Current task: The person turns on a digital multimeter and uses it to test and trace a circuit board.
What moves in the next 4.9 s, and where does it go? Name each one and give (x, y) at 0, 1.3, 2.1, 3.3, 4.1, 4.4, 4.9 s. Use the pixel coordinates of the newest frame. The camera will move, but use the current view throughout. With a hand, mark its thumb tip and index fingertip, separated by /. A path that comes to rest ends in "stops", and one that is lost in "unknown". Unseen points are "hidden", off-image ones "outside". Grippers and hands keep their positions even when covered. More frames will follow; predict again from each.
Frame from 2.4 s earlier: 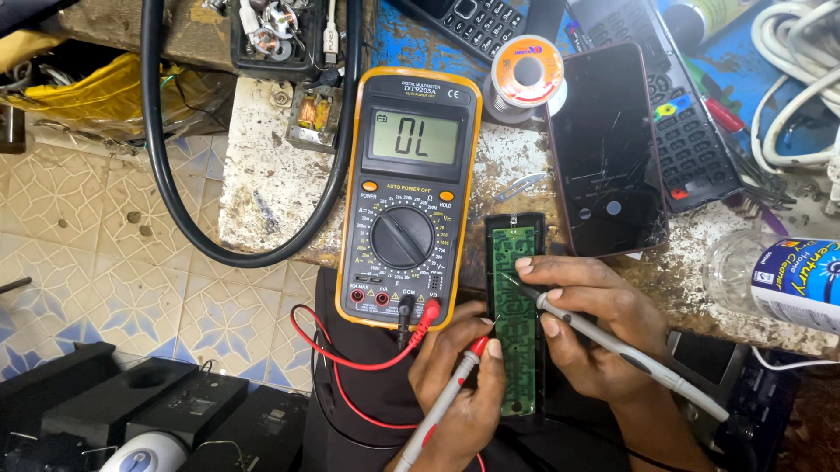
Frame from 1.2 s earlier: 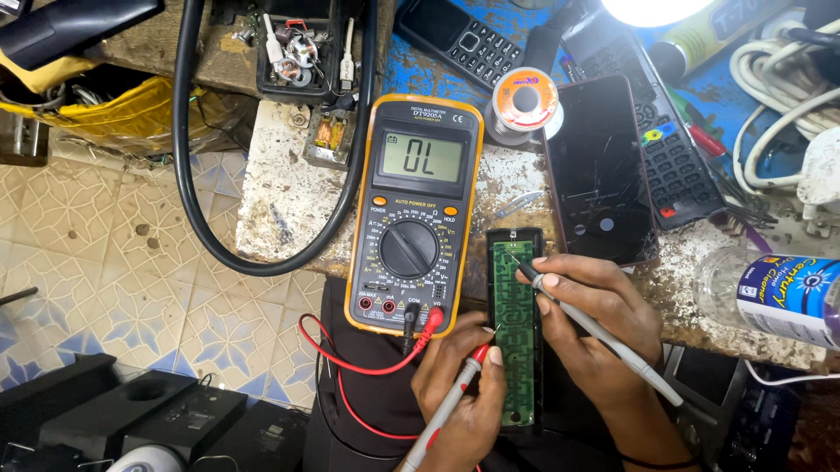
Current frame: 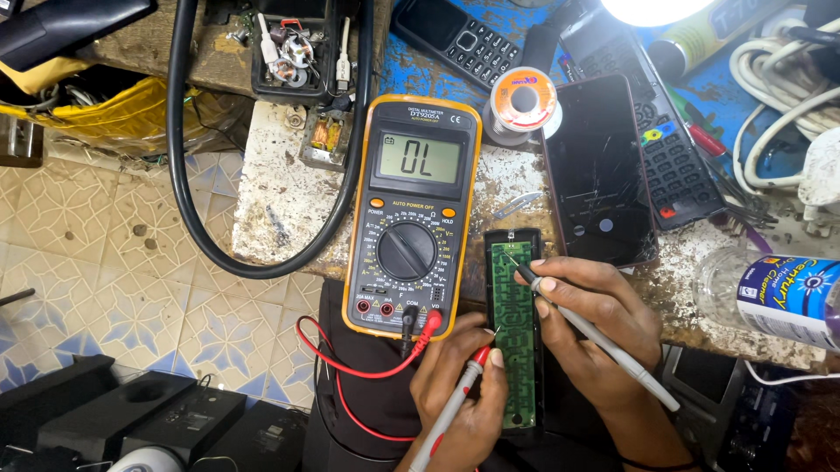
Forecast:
red and grey multimeter probe: (451, 408) (455, 406) (456, 405) (466, 408) (472, 407) (477, 406) (482, 401)
left hand: (494, 351)/(490, 335) (494, 351)/(489, 334) (496, 354)/(491, 335) (499, 360)/(492, 341) (505, 356)/(495, 339) (507, 354)/(498, 335) (511, 345)/(502, 325)

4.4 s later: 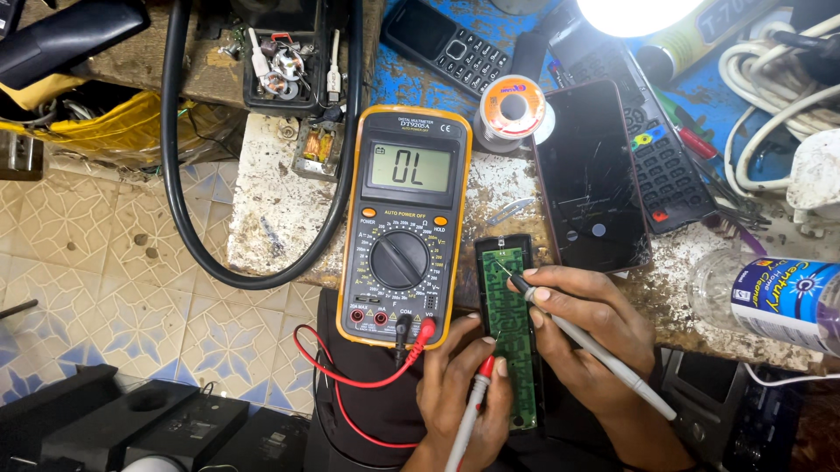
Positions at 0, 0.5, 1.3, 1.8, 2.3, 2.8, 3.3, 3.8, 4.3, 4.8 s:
black and grey multimeter probe: (593, 346) (602, 346) (620, 358) (619, 355) (603, 353) (608, 356) (613, 358) stops
left hand: (500, 361)/(491, 342) (504, 351)/(494, 332) (498, 340)/(492, 324) stops
right hand: (538, 312)/(536, 299) (540, 311)/(545, 302) (553, 325)/(556, 314) (549, 320)/(560, 312) (537, 319)/(545, 309) (540, 323)/(547, 316) stops

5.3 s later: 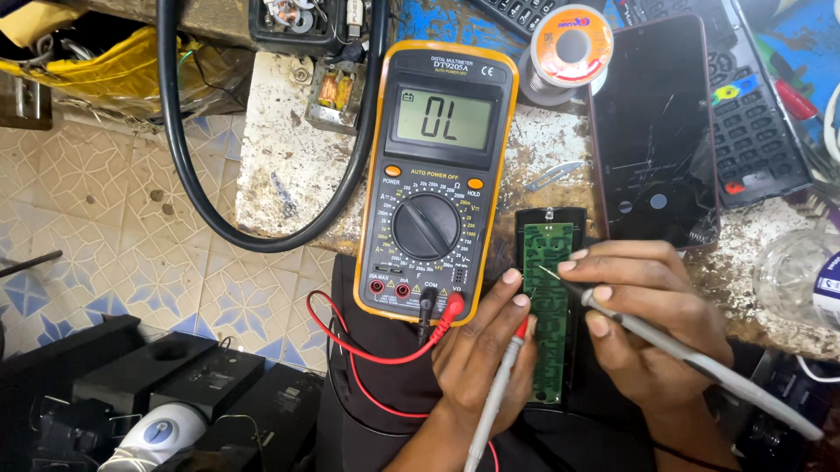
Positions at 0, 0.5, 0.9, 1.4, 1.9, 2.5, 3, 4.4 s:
black and grey multimeter probe: (682, 353) (668, 316) (648, 345) (645, 342) (644, 342) (644, 344) (646, 346) (649, 351)
right hand: (596, 313)/(602, 300) (594, 296)/(607, 278) (566, 284)/(574, 283) (559, 286)/(573, 282) (560, 289)/(569, 285) (558, 295)/(567, 290) (559, 297)/(567, 294) (557, 303)/(566, 302)

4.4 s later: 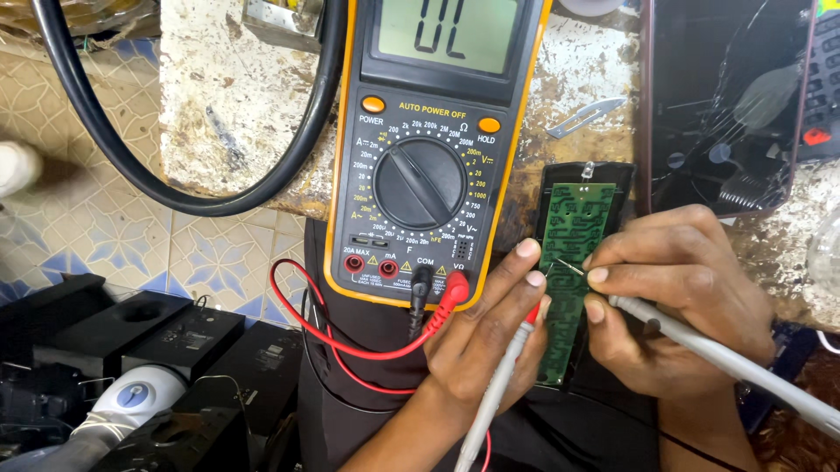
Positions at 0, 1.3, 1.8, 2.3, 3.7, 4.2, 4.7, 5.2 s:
red and grey multimeter probe: (497, 384) (488, 384) (486, 384) (484, 385) (460, 391) (467, 407) (480, 401) (474, 405)
black and grey multimeter probe: (714, 353) (717, 359) (716, 362) (717, 365) stops
left hand: (542, 302)/(540, 279) (540, 301)/(534, 277) (541, 302)/(534, 277) (540, 301)/(534, 276) (523, 315)/(530, 282) (520, 358)/(522, 314) (526, 364)/(525, 308) (516, 353)/(526, 317)
right hand: (590, 286)/(600, 284) (590, 295)/(597, 289) (583, 300)/(592, 291) (580, 303)/(590, 299) (581, 307)/(587, 303) stops

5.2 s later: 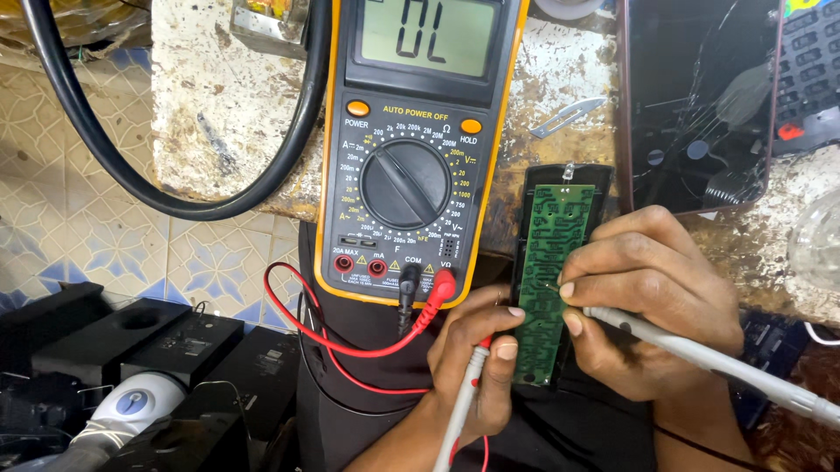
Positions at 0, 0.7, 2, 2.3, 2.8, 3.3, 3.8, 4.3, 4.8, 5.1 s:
red and grey multimeter probe: (463, 400) (456, 398) (445, 394) (443, 394) (433, 397) stops
black and grey multimeter probe: (700, 357) (697, 360) (693, 364) (694, 365) (687, 373) (683, 373) stops
left hand: (504, 348)/(515, 313) (499, 347)/(512, 314) (500, 331)/(507, 308) (499, 329)/(504, 307) (488, 331)/(506, 301) (487, 331)/(503, 288) stops
right hand: (565, 304)/(572, 300) (563, 309)/(567, 308) (559, 317)/(564, 312) (558, 318)/(561, 311) (553, 319)/(555, 310) (551, 320)/(552, 312) (549, 327)/(548, 317) (548, 329)/(547, 320) stops

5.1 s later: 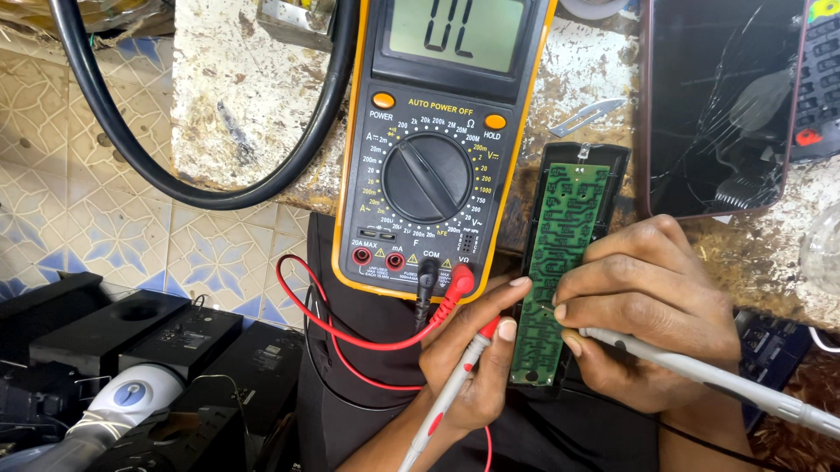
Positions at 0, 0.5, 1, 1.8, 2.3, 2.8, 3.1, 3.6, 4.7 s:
red and grey multimeter probe: (449, 391) (446, 392) (438, 415) (429, 389) (429, 411) (445, 414) (446, 420) (449, 420) (445, 414)
black and grey multimeter probe: (701, 372) (722, 379) (726, 376) (719, 371) (713, 363) (705, 358) (710, 361) (695, 354) (699, 341)
green circuit board in black remote casing: (559, 269) (560, 269) (564, 272) (566, 281) (569, 289) (570, 301) (576, 314) (574, 333) (573, 335)
left hand: (507, 326)/(520, 286) (511, 333)/(519, 284) (509, 357)/(524, 312) (499, 345)/(489, 322) (508, 364)/(504, 334) (518, 368)/(517, 331) (516, 373)/(519, 340) (520, 388)/(523, 350) (517, 378)/(523, 345)
right hand: (566, 330)/(564, 323) (568, 329)/(565, 320) (570, 328)/(569, 314) (567, 323)/(573, 317) (566, 323)/(577, 325) (574, 336)/(583, 335) (582, 347)/(589, 342) (584, 351)/(585, 348) (584, 352)/(581, 332)

